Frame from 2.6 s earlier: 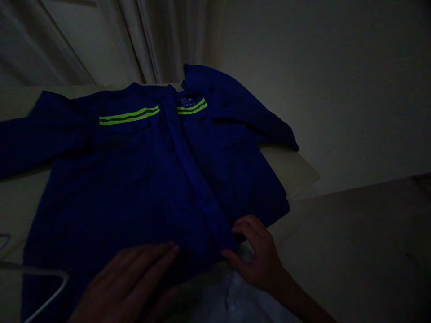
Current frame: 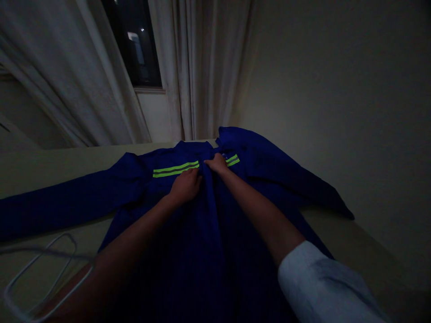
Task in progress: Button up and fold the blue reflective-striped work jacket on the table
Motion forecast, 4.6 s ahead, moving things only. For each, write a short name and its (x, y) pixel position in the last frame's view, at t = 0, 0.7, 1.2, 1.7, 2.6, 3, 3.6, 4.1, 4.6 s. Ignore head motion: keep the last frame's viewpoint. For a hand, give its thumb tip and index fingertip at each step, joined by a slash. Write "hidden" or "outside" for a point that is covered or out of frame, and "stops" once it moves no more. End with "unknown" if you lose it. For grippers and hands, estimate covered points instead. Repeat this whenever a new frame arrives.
blue work jacket with reflective stripes: (205, 229) (201, 218) (202, 219) (202, 220) (203, 218) (208, 229) (204, 226) (200, 223) (196, 218)
left hand: (201, 177)/(200, 172) (200, 175)/(196, 165) (200, 175)/(196, 166) (201, 175)/(195, 165) (192, 173)/(197, 170) (206, 191)/(203, 184) (241, 253)/(240, 223) (243, 256)/(242, 224) (228, 232)/(232, 215)
right hand: (206, 161)/(209, 159) (196, 159)/(193, 158) (195, 160)/(193, 160) (193, 162)/(193, 164) (285, 176)/(277, 179) outside/(205, 310) (293, 189)/(294, 184) (275, 156)/(280, 146) (228, 182)/(225, 171)

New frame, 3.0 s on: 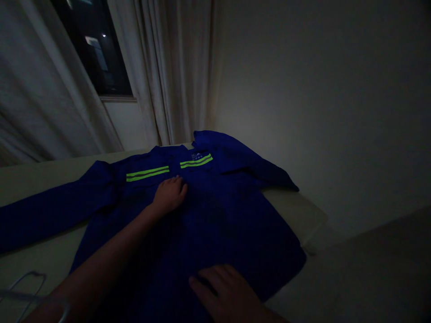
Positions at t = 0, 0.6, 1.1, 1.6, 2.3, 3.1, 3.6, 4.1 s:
blue work jacket with reflective stripes: (189, 220) (183, 215) (180, 214) (176, 211) (181, 212) (181, 215) (175, 218) (185, 214)
left hand: (184, 186)/(181, 181) (216, 229)/(215, 208) (217, 230)/(216, 208) (205, 215)/(208, 202) (131, 148)/(131, 145) (115, 190)/(114, 180) unknown
right hand: (198, 303)/(187, 277) (251, 172)/(252, 169) (238, 150)/(241, 141) (204, 177)/(200, 167) (217, 169)/(210, 158) (222, 168)/(217, 162) (219, 170)/(215, 165) (219, 170)/(216, 161)

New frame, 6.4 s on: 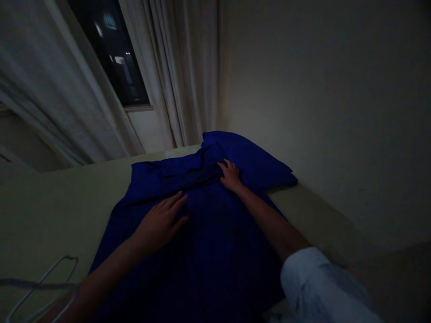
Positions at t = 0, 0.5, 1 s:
blue work jacket with reflective stripes: (192, 224) (189, 233) (165, 204)
right hand: (223, 177)/(218, 164) (293, 254)/(294, 229) (263, 131)/(264, 121)

